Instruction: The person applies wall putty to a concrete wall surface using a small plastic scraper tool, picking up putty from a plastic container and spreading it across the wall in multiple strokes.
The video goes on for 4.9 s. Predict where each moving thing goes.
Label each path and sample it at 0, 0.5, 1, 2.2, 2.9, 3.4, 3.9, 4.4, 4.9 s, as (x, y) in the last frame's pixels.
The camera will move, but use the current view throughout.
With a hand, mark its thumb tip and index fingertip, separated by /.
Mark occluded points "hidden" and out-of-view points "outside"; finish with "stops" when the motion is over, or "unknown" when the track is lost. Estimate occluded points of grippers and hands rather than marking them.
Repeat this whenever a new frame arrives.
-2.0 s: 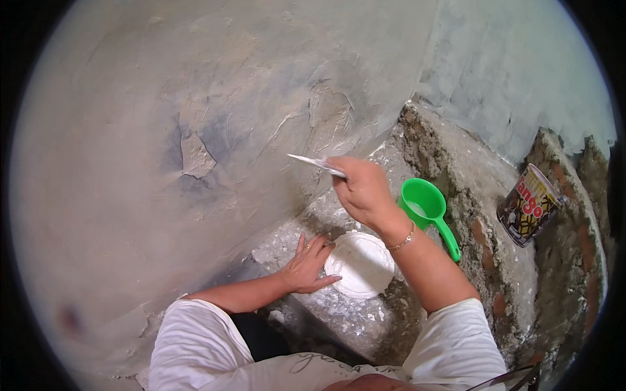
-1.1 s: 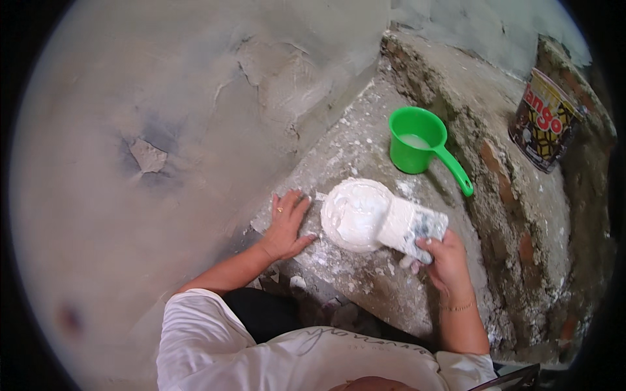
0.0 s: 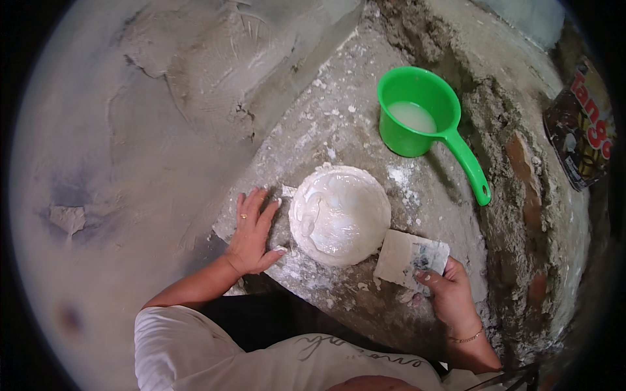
small flat putty scraper: (412, 262) (406, 264) (393, 311) (358, 174) (347, 170) (321, 188) (330, 204) (330, 211) (334, 219)
left hand: (287, 252)/(275, 203) (278, 255)/(264, 202) (290, 260)/(272, 206) (334, 283)/(285, 237) (330, 269)/(285, 225) (328, 268)/(285, 226) (328, 270)/(292, 227) (332, 268)/(297, 223) (332, 268)/(309, 223)
right hand: (420, 272)/(417, 259) (413, 276)/(409, 262) (400, 328)/(395, 313) (373, 173)/(375, 153) (357, 169)/(357, 150) (337, 176)/(326, 158) (349, 201)/(346, 180) (351, 212)/(358, 192) (347, 220)/(354, 205)

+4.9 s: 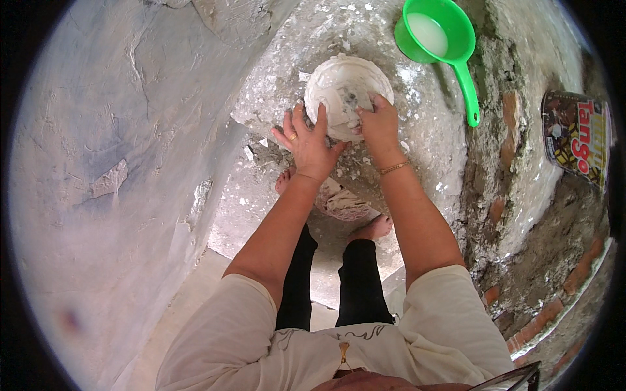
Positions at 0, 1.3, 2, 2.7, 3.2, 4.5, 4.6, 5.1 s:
small flat putty scraper: (345, 104) (385, 116) outside outside outside outside outside outside
left hand: (343, 146)/(324, 107) (356, 211)/(326, 176) (349, 227)/(364, 232) (371, 224)/(376, 225) (367, 221)/(376, 219) (379, 213)/(384, 219) stops
right hand: (357, 107)/(363, 93) (398, 139)/(392, 107) outside outside (237, 14)/outside outside outside (325, 10)/(327, 3)

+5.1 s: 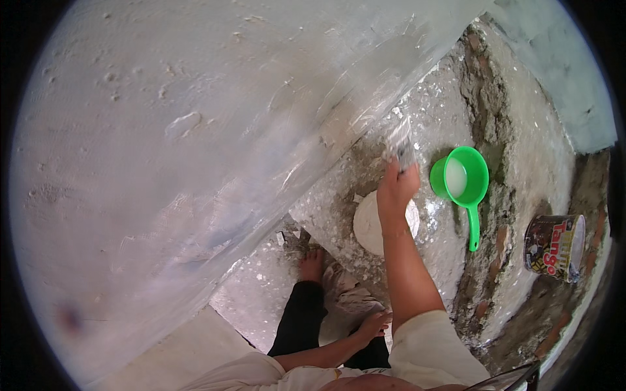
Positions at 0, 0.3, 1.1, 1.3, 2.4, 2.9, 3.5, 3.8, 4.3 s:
small flat putty scraper: (401, 145) (363, 156) (398, 132) (356, 133) (410, 123) (355, 178) (350, 162) (404, 118) (356, 145)
left hand: (387, 311)/(390, 314) (387, 316)/(389, 320) (384, 322)/(389, 319) (384, 323)/(389, 326) (380, 323)/(382, 324) (384, 322)/(385, 326) (385, 322)/(384, 325) (387, 324)/(387, 327) (382, 325)/(382, 331)
right hand: (394, 159)/(395, 151) (357, 164)/(364, 149) (386, 141)/(394, 132) (348, 150)/(358, 131) (397, 138)/(397, 130) (353, 199)/(358, 180) (354, 181)/(359, 167) (391, 135)/(399, 121) (355, 172)/(361, 149)

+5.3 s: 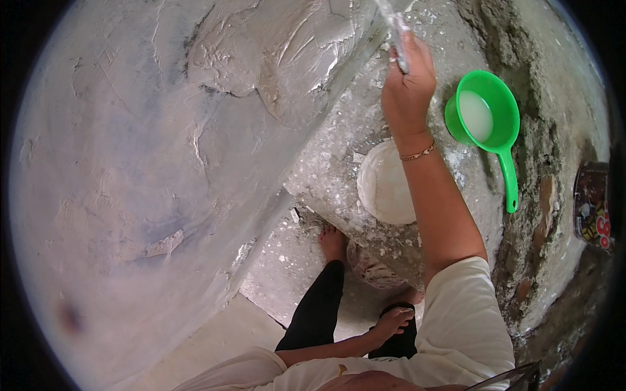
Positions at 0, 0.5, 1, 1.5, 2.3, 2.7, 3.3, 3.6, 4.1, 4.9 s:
small flat putty scraper: (394, 32) (344, 59) (366, 59) (353, 87) (315, 103) (397, 49) (389, 40) (380, 29) (331, 107) (365, 104)
right hand: (395, 60)/(399, 28) (348, 77)/(354, 52) (376, 68)/(369, 51) (361, 89)/(360, 89) (311, 128)/(311, 113) (391, 73)/(405, 44) (397, 60)/(393, 37) (391, 47)/(385, 27) (331, 122)/(330, 102) (363, 116)/(365, 98)

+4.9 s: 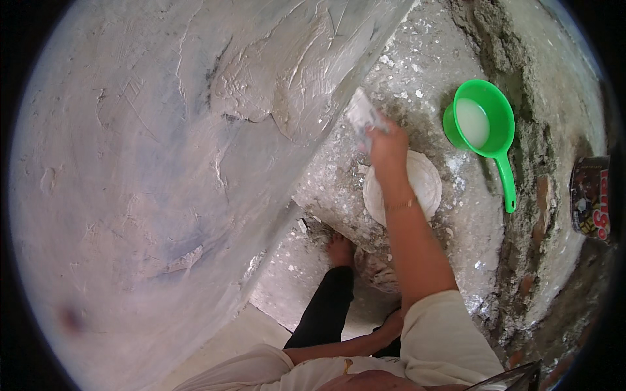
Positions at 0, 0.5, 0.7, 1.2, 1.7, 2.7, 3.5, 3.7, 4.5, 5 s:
small flat putty scraper: (366, 117) (354, 110) (364, 89) (342, 172) (489, 305) hidden hidden hidden hidden hidden
left hand: (413, 311)/(423, 309) (413, 309)/(419, 307) (417, 307)/(422, 306) (401, 294)/(406, 293) (389, 275)/(392, 271) unknown
right hand: (365, 128)/(365, 111) (357, 126)/(360, 103) (364, 105)/(372, 85) (365, 184)/(348, 158) (503, 321)/(491, 287) unknown

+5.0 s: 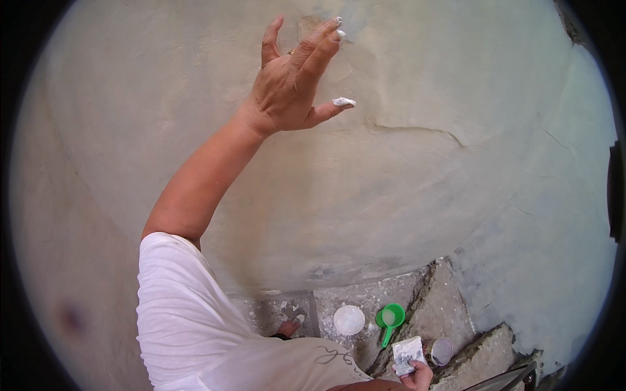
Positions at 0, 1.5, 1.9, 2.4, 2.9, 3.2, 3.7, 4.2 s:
small flat putty scraper: (408, 355) (432, 190) (346, 40) (362, 66) (344, 31) (338, 34) (366, 63) (386, 73)
left hand: (350, 102)/(347, 36) (262, 117)/(233, 69) (260, 132)/(224, 81) (255, 139)/(217, 84) unknown
right hand: (405, 366)/(408, 358) (424, 214)/(433, 187) (353, 71)/(341, 41) (376, 101)/(356, 68) (371, 54)/(346, 40) (361, 56)/(342, 47) (392, 88)/(367, 72) (404, 86)/(387, 81)

